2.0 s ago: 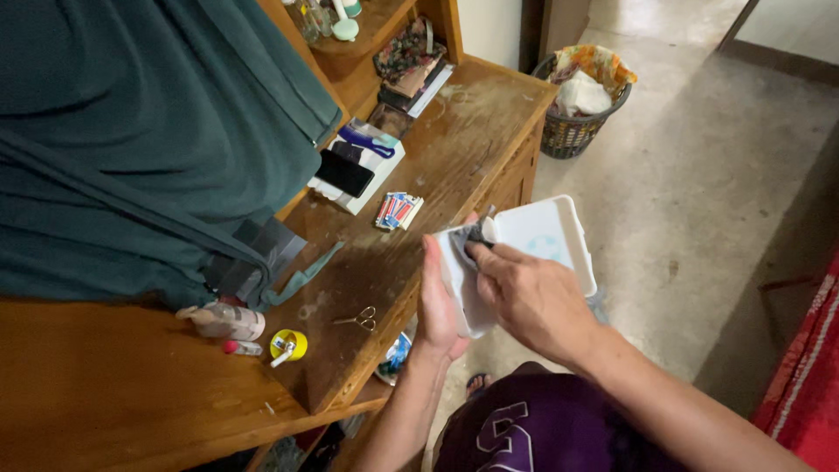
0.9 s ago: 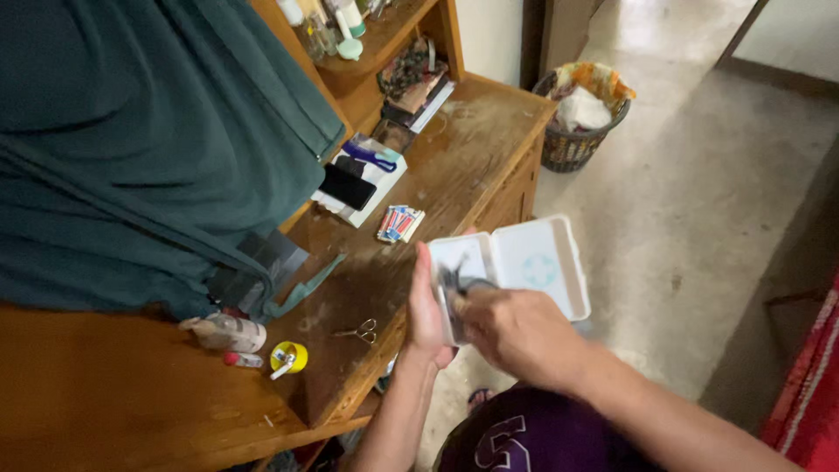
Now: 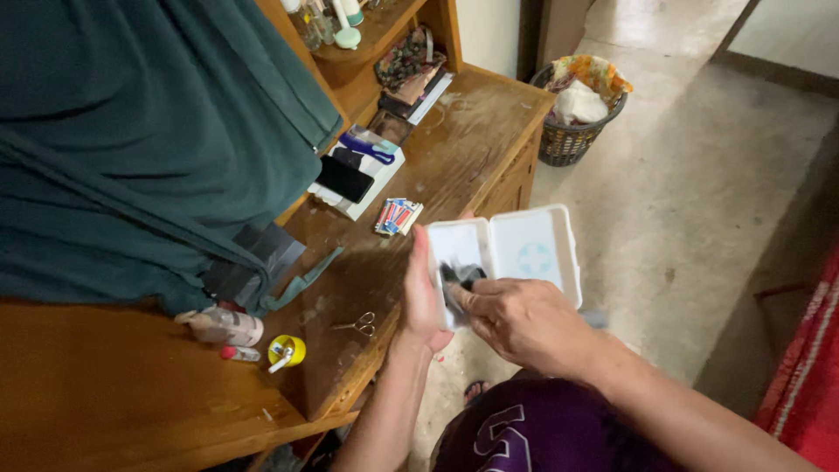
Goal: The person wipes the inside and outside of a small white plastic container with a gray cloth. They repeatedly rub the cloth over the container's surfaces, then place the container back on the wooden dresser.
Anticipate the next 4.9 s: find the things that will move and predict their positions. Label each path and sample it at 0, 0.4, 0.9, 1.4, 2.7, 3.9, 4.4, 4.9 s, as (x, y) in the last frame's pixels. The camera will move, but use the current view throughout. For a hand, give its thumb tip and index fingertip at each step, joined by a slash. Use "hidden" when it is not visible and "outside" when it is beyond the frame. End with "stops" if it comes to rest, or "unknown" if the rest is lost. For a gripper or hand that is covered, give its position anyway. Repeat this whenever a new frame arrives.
white hinged plastic container: (498, 267) (498, 265) (495, 267) (495, 270) (478, 244) (511, 277) stops
gray cloth: (463, 283) (462, 258) (458, 279) (462, 292) (444, 280) (464, 277) (461, 280) (453, 267)
left hand: (413, 228)/(474, 214) (412, 229)/(477, 220) (412, 233)/(472, 224) (414, 228)/(473, 221) (387, 233)/(444, 202) (431, 232)/(490, 223) (426, 232)/(488, 222) (419, 231)/(485, 220)
right hand: (474, 313)/(470, 303) (475, 303)/(462, 282) (477, 298)/(464, 279) (476, 309)/(459, 284) (463, 314)/(446, 296) (469, 298)/(473, 275) (463, 294)/(471, 276) (453, 289)/(467, 270)

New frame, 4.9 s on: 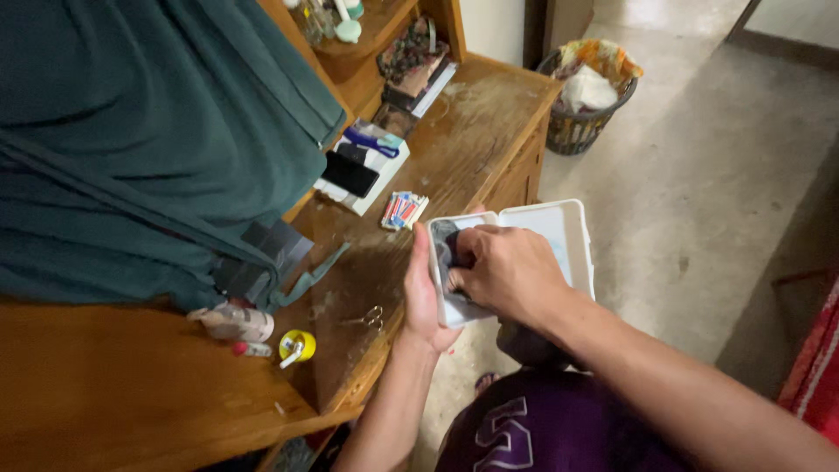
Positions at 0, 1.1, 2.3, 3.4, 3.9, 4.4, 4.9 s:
white hinged plastic container: (506, 264) (497, 262) (492, 261) (494, 253) (487, 265) (487, 259) (494, 231)
gray cloth: (451, 260) (457, 266) (465, 245) (469, 239) (479, 250) (480, 285) (521, 335)
left hand: (415, 224)/(482, 210) (409, 233)/(466, 211) (412, 242)/(452, 216) (425, 228)/(456, 203) (441, 224)/(460, 209) (434, 214)/(463, 202) (442, 230)/(456, 182)
right hand: (451, 282)/(465, 262) (459, 308)/(475, 319) (475, 295)/(471, 274) (487, 278)/(475, 258) (501, 281)/(482, 255) (506, 325)/(477, 303) (499, 305)/(471, 292)

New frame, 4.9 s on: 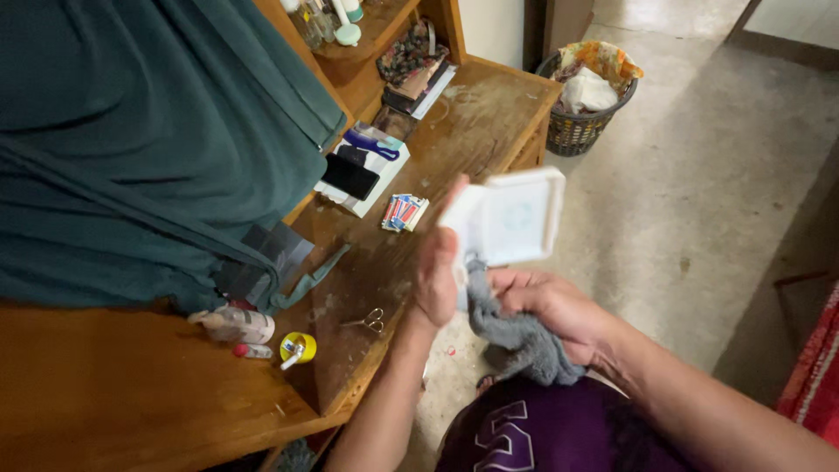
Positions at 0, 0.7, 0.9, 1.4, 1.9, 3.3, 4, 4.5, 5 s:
white hinged plastic container: (496, 232) (452, 218) (462, 229) (494, 246) (494, 255) (496, 215) (487, 237) (481, 245) (489, 255)
gray cloth: (522, 336) (564, 306) (528, 296) (484, 238) (482, 258) (506, 349) (476, 257) (445, 284) (439, 279)
left hand: (444, 230)/(458, 182) (393, 237)/(403, 186) (413, 231)/(422, 187) (438, 222)/(461, 191) (441, 234)/(461, 206) (423, 264)/(445, 174) (398, 252)/(435, 195) (386, 251)/(435, 202) (387, 249)/(448, 208)
right hand: (500, 306)/(472, 292) (571, 275)/(565, 277) (534, 280)/(533, 277) (483, 270)/(477, 240) (483, 280)/(475, 257) (505, 297)/(474, 297) (486, 293)/(475, 275) (469, 321)/(462, 304) (456, 314)/(438, 298)

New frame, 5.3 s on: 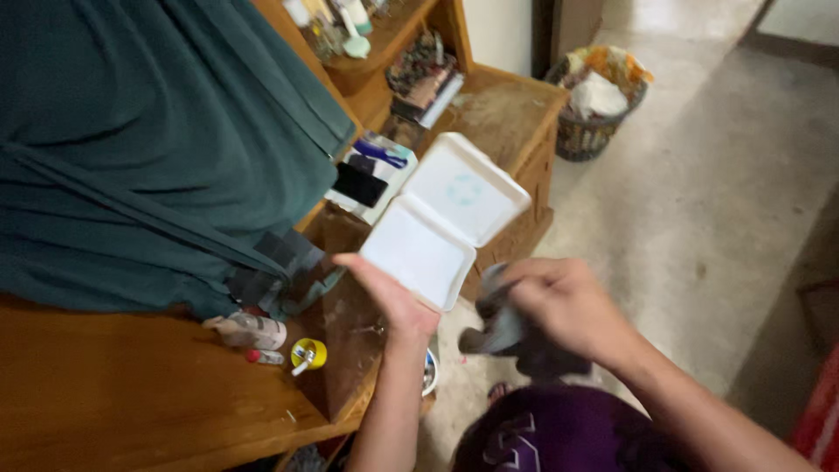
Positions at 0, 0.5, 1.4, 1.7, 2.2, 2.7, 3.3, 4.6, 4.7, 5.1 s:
white hinged plastic container: (442, 220) (449, 255) (472, 263) (489, 256) (446, 234) (469, 263) (482, 275) (477, 311) (485, 313) (479, 319)
gray cloth: (514, 328) (549, 339) (496, 294) (542, 375) (520, 298) (473, 244) (505, 255) (459, 247) (456, 252) (445, 292)
left hand: (338, 260)/(395, 212) (379, 271)/(447, 248) (445, 285)/(478, 229) (474, 298)/(472, 216) (414, 268)/(460, 226) (415, 262)/(467, 240) (438, 275)/(487, 256) (397, 254)/(462, 216) (411, 248)/(479, 219) (415, 237)/(498, 229)
right hand: (520, 288)/(499, 283) (499, 276)/(493, 290) (509, 331)/(492, 303) (502, 337)/(490, 343) (529, 305)/(506, 279) (503, 278)/(480, 247) (507, 279)/(499, 268) (472, 274)/(451, 244) (464, 281)/(448, 249) (462, 325)/(440, 299)

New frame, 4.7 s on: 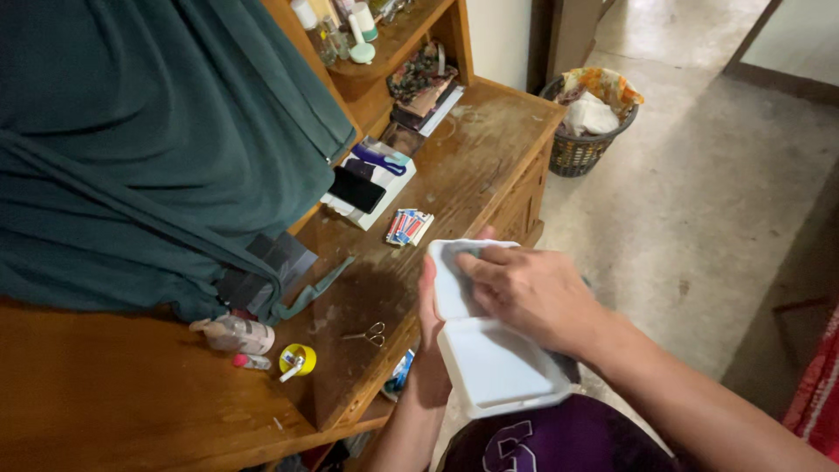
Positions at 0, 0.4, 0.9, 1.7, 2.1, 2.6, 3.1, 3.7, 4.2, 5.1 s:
white hinged plastic container: (492, 324) (485, 329) (480, 320) (490, 305) (524, 303) (520, 309) (527, 322) (539, 255) (555, 247) (533, 258)
gray cloth: (467, 262) (454, 301) (470, 297) (531, 246) (410, 254) (501, 277) (519, 302) (477, 336) (525, 354) (469, 282)
left hand: (423, 255)/(489, 231) (426, 245)/(507, 242) (420, 252)/(492, 238) (417, 266)/(478, 240) (425, 255)/(380, 236) (509, 298)/(501, 263) (511, 303)/(534, 300) (479, 267)/(473, 283) (534, 300)/(510, 307) (503, 276)/(490, 254)
right hand: (473, 291)/(458, 258) (471, 334)/(450, 307) (505, 320)/(477, 307) (549, 242)/(545, 248) (562, 261)/(544, 278) (542, 259)/(518, 284) (544, 269)/(526, 292) (594, 236)/(551, 254) (566, 246)/(553, 240) (535, 260)/(531, 255)

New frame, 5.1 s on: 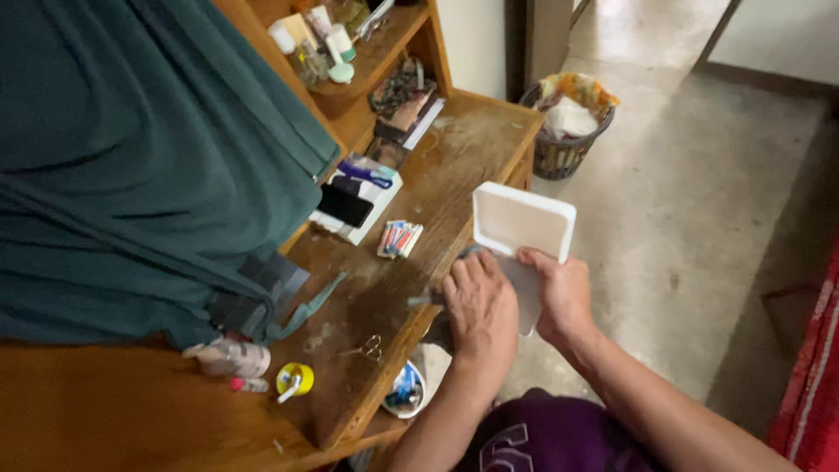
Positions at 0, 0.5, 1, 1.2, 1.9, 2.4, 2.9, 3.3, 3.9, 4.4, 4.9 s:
white hinged plastic container: (519, 254) (533, 256) (527, 249) (524, 249) (531, 243) (523, 238) (517, 248) (510, 251) (519, 251) (529, 240) (562, 215)
gray cloth: (458, 282) (488, 273) (493, 271) (492, 269) (493, 269) (495, 254) (493, 280) (486, 338) (440, 277) (533, 300) (429, 269)
left hand: (491, 274)/(477, 253) (485, 278)/(483, 264) (497, 279)/(496, 264) (513, 290)/(515, 271) (496, 274)/(493, 258) (508, 272)/(506, 254) (537, 292)/(545, 288) (510, 320)/(542, 324) (475, 309)/(476, 298) (530, 320)/(556, 312) (433, 269)/(436, 248)
right hand: (521, 256)/(517, 252) (540, 250)/(536, 246) (537, 250)/(534, 245) (537, 248)/(534, 244) (539, 246)/(534, 240) (536, 235)/(529, 235) (534, 234)/(523, 240) (522, 239)/(517, 244) (536, 240)/(530, 242) (543, 233)/(536, 236) (574, 216)/(572, 205)

